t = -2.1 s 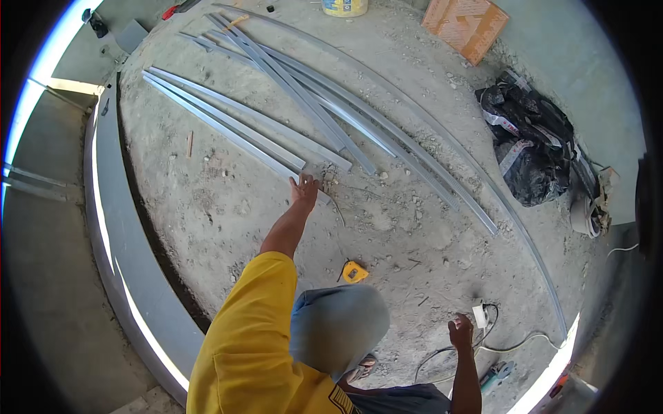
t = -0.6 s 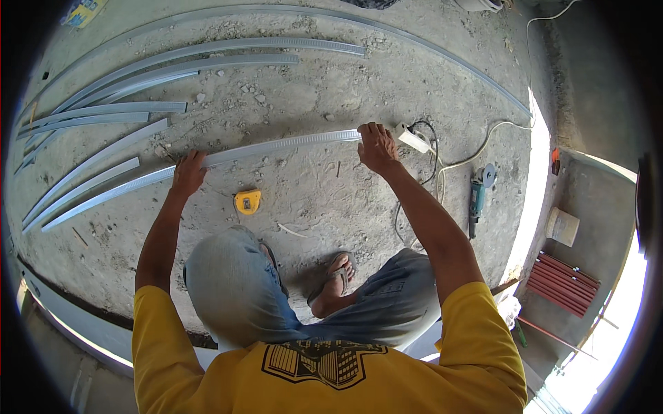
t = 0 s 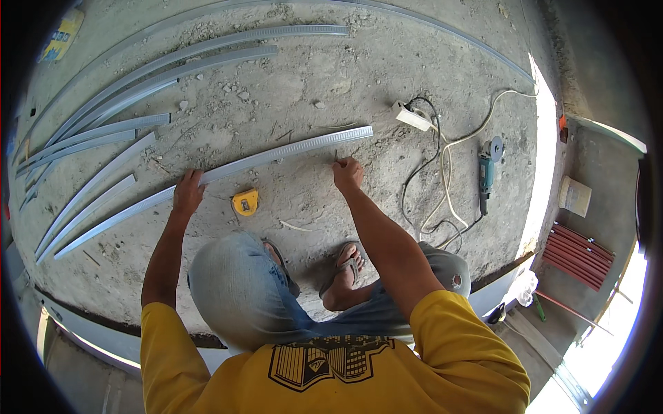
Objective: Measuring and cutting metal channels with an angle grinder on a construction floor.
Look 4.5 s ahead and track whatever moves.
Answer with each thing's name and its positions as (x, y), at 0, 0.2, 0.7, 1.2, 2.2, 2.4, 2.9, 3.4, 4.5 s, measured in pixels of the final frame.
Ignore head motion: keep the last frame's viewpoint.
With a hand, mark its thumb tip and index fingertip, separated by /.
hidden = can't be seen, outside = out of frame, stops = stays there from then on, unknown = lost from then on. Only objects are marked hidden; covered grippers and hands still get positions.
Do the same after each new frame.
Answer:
yellow tape measure: (246, 203) (246, 203) (246, 201) (261, 194) (207, 192) (208, 189) (214, 188) (210, 190) (197, 208)
small dark marking nail: (337, 156) (333, 157) (340, 157) (277, 183) hidden hidden hidden hidden hidden
left hand: (202, 186)/(200, 172) (205, 187)/(203, 173) (257, 213)/(239, 192) (261, 196)/(261, 185) (220, 175)/(211, 184) (220, 171)/(212, 178) (227, 169)/(219, 175) (227, 172)/(222, 176) (211, 190)/(203, 195)
right hand: (336, 164)/(337, 164) (334, 162)/(337, 164) (339, 160)/(341, 154) (277, 183)/(273, 177) (373, 130)/(374, 132) (370, 127)/(372, 129) (377, 127)/(383, 126) (306, 149)/(301, 136) (384, 154)/(380, 141)

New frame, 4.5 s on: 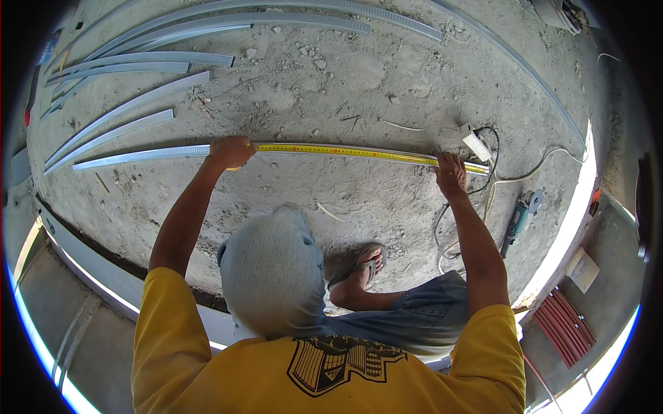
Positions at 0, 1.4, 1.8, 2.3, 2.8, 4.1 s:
yellow tape measure: (235, 162) (244, 155) stops
right hand: (436, 168)/(437, 154) (304, 157)/(307, 156) stops

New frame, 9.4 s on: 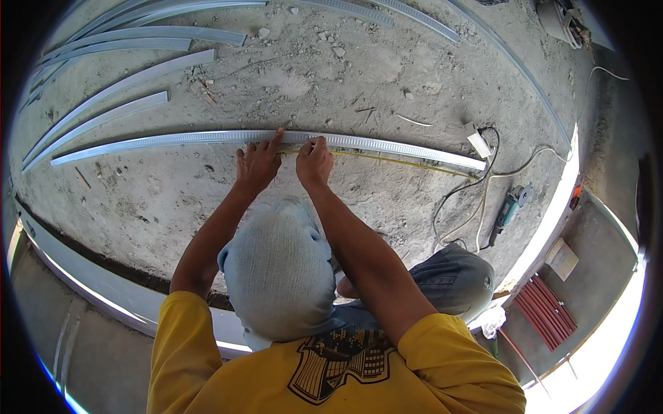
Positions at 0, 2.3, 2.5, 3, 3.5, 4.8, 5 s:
long silver metal channel: (268, 136) (279, 137) (283, 136) (319, 140) (322, 138) (331, 139) (331, 139)
small dark marking nail: (311, 142) (307, 144) (311, 143) (341, 147) (343, 150) stops
left hand: (276, 158)/(279, 129) (283, 144)/(283, 127) (281, 143)/(284, 130) (313, 146)/(318, 132) stops
right hand: (307, 143)/(310, 143) (304, 143)/(305, 146) (306, 142)/(308, 146) (339, 145)/(339, 148) (341, 148)/(342, 151) (337, 154)/(339, 153) (337, 153)/(339, 153)

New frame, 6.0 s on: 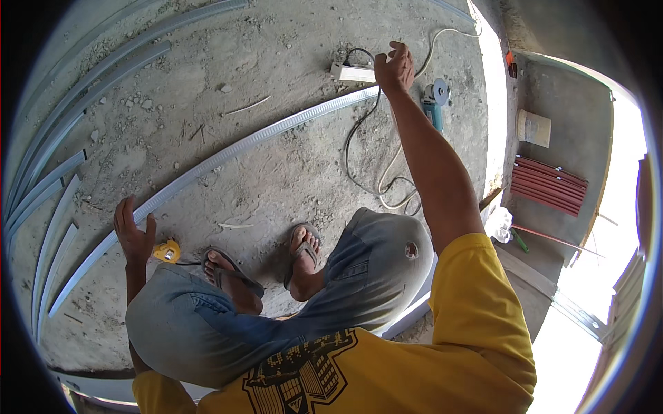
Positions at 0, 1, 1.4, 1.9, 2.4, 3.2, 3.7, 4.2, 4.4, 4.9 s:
teal angle grinder: hidden (436, 113) (429, 112) (437, 120) (458, 111) (203, 99) (207, 122) (210, 120) (214, 120) (207, 116)
left hand: (147, 216)/(131, 196) (92, 297)/(75, 285) (93, 314)/(78, 306) (114, 304)/(98, 296) (153, 209)/(138, 187) (220, 88)/(230, 85) (209, 112)/(220, 97) (207, 110)/(218, 97) (208, 109)/(221, 95) (202, 109)/(220, 97)
right hand: (382, 56)/(393, 45) (426, 128)/(442, 124) (417, 126)/(432, 126) (427, 130)/(434, 136) (450, 133)/(460, 124) (227, 144)/(246, 86) (231, 195)/(247, 171) (242, 182)/(269, 134) (247, 180)/(268, 138) (244, 179)/(266, 162)

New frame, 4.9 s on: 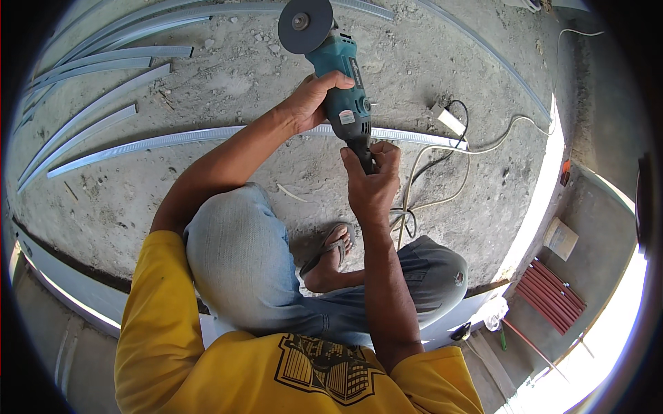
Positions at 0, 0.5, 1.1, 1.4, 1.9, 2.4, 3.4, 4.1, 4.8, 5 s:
left hand: (348, 80)/(356, 80) (343, 78)/(349, 77) (340, 82)/(347, 81) (343, 88)/(352, 80) (344, 96)/(362, 82) (340, 98)/(367, 90) (340, 170)/(336, 121) (328, 145)/(334, 106) (341, 160)/(337, 111) (342, 162)/(335, 113)
right hand: (346, 154)/(370, 150) (343, 149)/(371, 141) (338, 151)/(351, 152) (328, 157)/(341, 161) (331, 164)/(326, 163) (369, 159)/(315, 176) (380, 143)/(316, 157) (377, 140)/(316, 155) (377, 135)/(319, 151) (363, 132)/(319, 152)

